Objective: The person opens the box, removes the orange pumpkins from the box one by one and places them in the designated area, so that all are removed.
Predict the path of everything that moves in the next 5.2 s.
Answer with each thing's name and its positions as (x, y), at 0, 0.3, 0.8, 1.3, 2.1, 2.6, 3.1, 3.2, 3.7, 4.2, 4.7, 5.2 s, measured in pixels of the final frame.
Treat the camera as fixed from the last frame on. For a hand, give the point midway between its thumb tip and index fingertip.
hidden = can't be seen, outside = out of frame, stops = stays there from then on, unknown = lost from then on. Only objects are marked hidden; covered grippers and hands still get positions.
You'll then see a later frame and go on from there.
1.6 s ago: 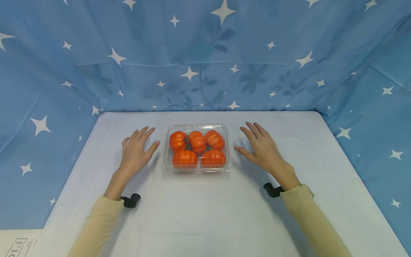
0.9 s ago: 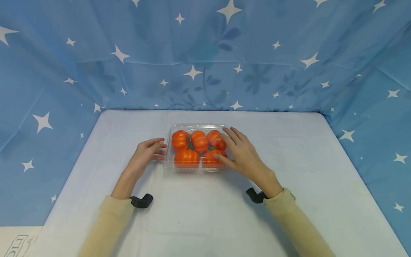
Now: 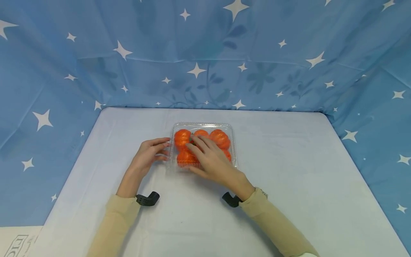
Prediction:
right hand: (189, 156) (182, 160) (180, 163) (181, 160) (181, 159) (182, 160) (196, 161) (202, 161) (215, 161) (228, 158) (229, 158) (232, 160)

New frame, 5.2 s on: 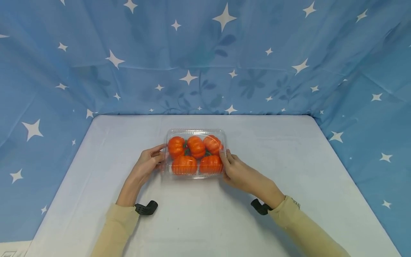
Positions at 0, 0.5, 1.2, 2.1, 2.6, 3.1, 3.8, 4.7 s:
right hand: (226, 163) (226, 159) (229, 131) (224, 116) (224, 118) (224, 124) (224, 134) (228, 145)

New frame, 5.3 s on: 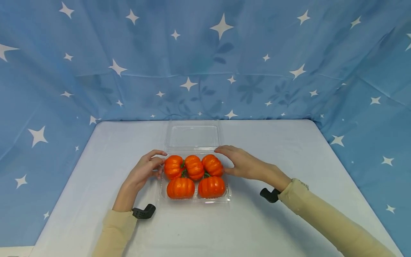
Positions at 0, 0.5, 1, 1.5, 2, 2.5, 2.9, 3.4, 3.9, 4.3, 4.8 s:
small orange pumpkin: (213, 166) (213, 164) (211, 165) (214, 163) (218, 160) (223, 154) (230, 147) (236, 143) (236, 138) stops
right hand: (222, 162) (215, 167) (213, 167) (217, 166) (221, 162) (228, 155) (236, 148) (242, 142) (244, 137) stops

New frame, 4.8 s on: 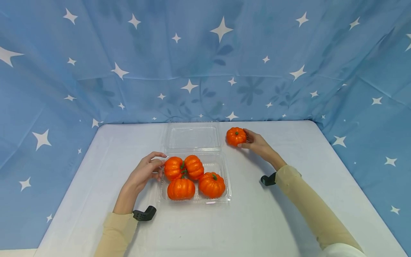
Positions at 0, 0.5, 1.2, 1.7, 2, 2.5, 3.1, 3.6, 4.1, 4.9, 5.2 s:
small orange pumpkin: (212, 185) (212, 185) (212, 185) (212, 185) (212, 185) (212, 185) (211, 183) (212, 182) (215, 179) (230, 166) (239, 161)
right hand: (244, 137) (248, 140) (241, 152) (226, 170) (220, 176) (213, 182) (212, 185) (212, 184) (215, 179) (233, 166) (242, 162)

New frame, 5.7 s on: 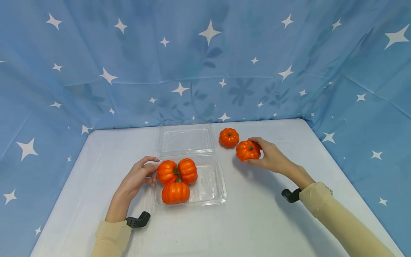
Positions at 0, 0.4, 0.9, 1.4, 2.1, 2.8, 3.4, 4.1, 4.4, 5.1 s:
small orange pumpkin: (248, 151) (251, 146) (253, 139) (250, 137) stops
right hand: (251, 151) (254, 145) (256, 137) (254, 134) (253, 134) (254, 133) (246, 136) (228, 147) (220, 152) (200, 161)

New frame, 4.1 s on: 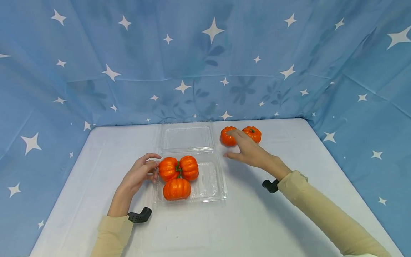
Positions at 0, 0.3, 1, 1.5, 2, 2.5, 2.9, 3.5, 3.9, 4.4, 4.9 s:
small orange pumpkin: (189, 168) (189, 168) (189, 168) (189, 168) (188, 168) (189, 169) (191, 168) (197, 163) (204, 158) (216, 153) (231, 150)
right hand: (229, 145) (221, 150) (202, 158) (191, 164) (188, 168) (190, 169) (192, 169) (202, 163) (211, 158) (225, 153) (240, 151)

